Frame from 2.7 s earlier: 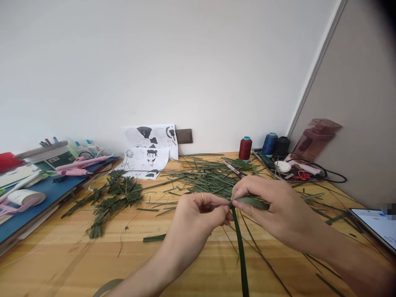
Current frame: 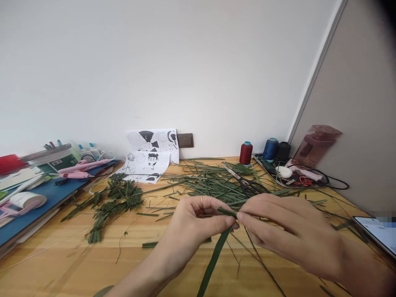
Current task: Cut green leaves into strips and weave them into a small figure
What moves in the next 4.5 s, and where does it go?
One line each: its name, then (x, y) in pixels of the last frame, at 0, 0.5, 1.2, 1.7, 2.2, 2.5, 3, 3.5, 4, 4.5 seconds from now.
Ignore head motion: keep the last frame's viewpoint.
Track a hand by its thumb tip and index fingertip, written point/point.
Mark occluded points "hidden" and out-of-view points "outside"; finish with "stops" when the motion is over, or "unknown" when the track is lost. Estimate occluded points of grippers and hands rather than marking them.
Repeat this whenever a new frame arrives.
green leaf strip weaving: (235, 215) (233, 213) (189, 176) (222, 215) (232, 218) (228, 213) (224, 215) (222, 213) (225, 213) (235, 216)
left hand: (239, 221)/(239, 216) (235, 214)/(238, 221) (191, 172)/(191, 173) (217, 205)/(216, 209) (233, 210)/(230, 214) (229, 208)/(227, 211) (225, 209)/(223, 214) (223, 208)/(222, 214) (226, 209)/(226, 215) (237, 218)/(234, 223)
right hand: (255, 226)/(242, 226) (264, 227)/(237, 219) (250, 221)/(243, 223) (241, 194)/(238, 200) (252, 176)/(255, 161) (254, 193)/(245, 188) (263, 196)/(253, 194) (269, 199)/(255, 195) (263, 218)/(240, 213) (247, 215)/(243, 220)

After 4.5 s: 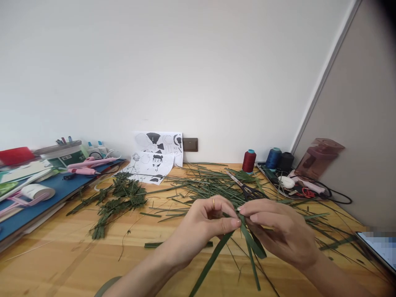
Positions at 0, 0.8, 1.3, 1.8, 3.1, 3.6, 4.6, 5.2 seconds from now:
green leaf strip weaving: (241, 220) (220, 195) (232, 204) (226, 201) (228, 206) (231, 209) (235, 213) (236, 214)
left hand: (243, 222)/(239, 226) (216, 192)/(216, 196) (231, 205)/(232, 208) (223, 198)/(224, 200) (228, 202)/(227, 205) (242, 221)/(238, 205) (246, 226)/(243, 213) (233, 217)/(239, 213)
right hand: (252, 220)/(249, 224) (237, 209)/(234, 195) (229, 205)/(219, 195) (229, 201)/(230, 183) (231, 210)/(235, 220) (235, 208)/(242, 220) (238, 213)/(246, 228) (240, 217)/(246, 229)

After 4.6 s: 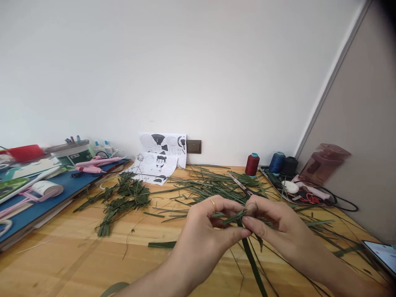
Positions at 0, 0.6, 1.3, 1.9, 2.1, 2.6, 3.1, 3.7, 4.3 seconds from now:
green leaf strip weaving: (239, 216) (241, 217) (252, 247) (255, 245) (259, 245) (259, 251) (263, 260) (265, 261) (260, 254)
left hand: (251, 229)/(248, 216) (238, 219)/(244, 216) (241, 282)/(252, 270) (248, 276)/(255, 260) (253, 244)/(264, 252) (263, 249)/(262, 256) (262, 258)/(269, 259) (253, 261)/(264, 262) (244, 256)/(260, 263)
right hand: (243, 216)/(251, 231) (245, 220)/(251, 232) (259, 250)/(255, 252) (260, 245)/(257, 252) (262, 242)/(257, 251) (265, 247)/(271, 263) (270, 258)/(278, 274) (272, 262)/(280, 274) (254, 236)/(261, 248)

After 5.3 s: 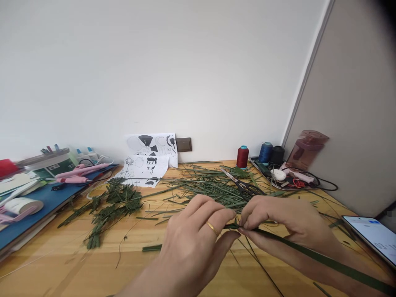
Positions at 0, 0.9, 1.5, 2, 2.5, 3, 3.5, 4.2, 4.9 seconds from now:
green leaf strip weaving: (238, 227) (242, 237) (245, 232) (240, 224) (207, 195) (212, 199) (222, 208) (223, 206) (229, 210)
left hand: (233, 232)/(238, 217) (240, 237)/(246, 241) (229, 258)/(243, 244) (231, 226)/(235, 228) (203, 187)/(201, 190) (209, 191)/(206, 194) (214, 211)/(220, 212) (213, 212)/(219, 211) (214, 232)/(225, 221)
right hand: (247, 228)/(250, 234) (253, 242)/(256, 246) (245, 240)/(242, 227) (243, 221)/(243, 216) (272, 211)/(268, 199) unknown

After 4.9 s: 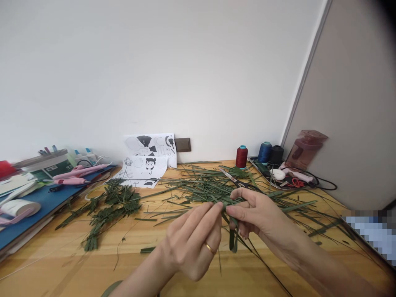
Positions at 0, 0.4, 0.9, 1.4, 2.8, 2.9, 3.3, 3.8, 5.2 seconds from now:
green leaf strip weaving: (226, 211) (217, 202) (220, 202) (203, 190) (221, 204) (220, 206) (226, 207) (223, 214) (232, 222)
left hand: (212, 234)/(223, 222) (213, 205)/(208, 208) (217, 202)/(211, 207) (199, 189)/(195, 190) (220, 204)/(218, 210) (219, 203)/(217, 210) (225, 211)/(222, 198) (229, 223)/(227, 215) (231, 223)/(235, 217)
right hand: (224, 205)/(228, 201) (235, 189)/(227, 191) (224, 208)/(220, 215) (232, 217)/(230, 226) (224, 214)/(230, 226) (222, 217)/(231, 228) (233, 216)/(247, 234) (231, 217)/(242, 234) (230, 220)/(235, 234)

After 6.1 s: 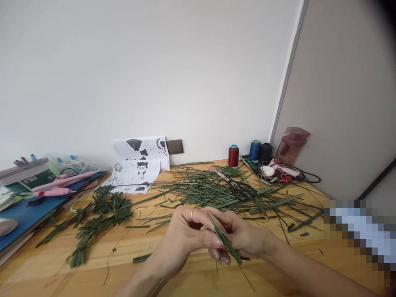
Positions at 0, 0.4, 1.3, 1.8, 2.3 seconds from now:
green leaf strip weaving: (223, 238) (202, 207) (188, 198) (192, 197) (196, 201)
black-handled scissors: (230, 182) (230, 182) (242, 169) (233, 187) (221, 212)
left hand: (225, 237)/(222, 241) (206, 201)/(202, 194) (190, 187)/(188, 182) (191, 201)/(189, 199) (195, 204)/(197, 206)
right hand: (215, 243)/(204, 252) (237, 190)/(238, 184) (243, 182)/(244, 187) unknown

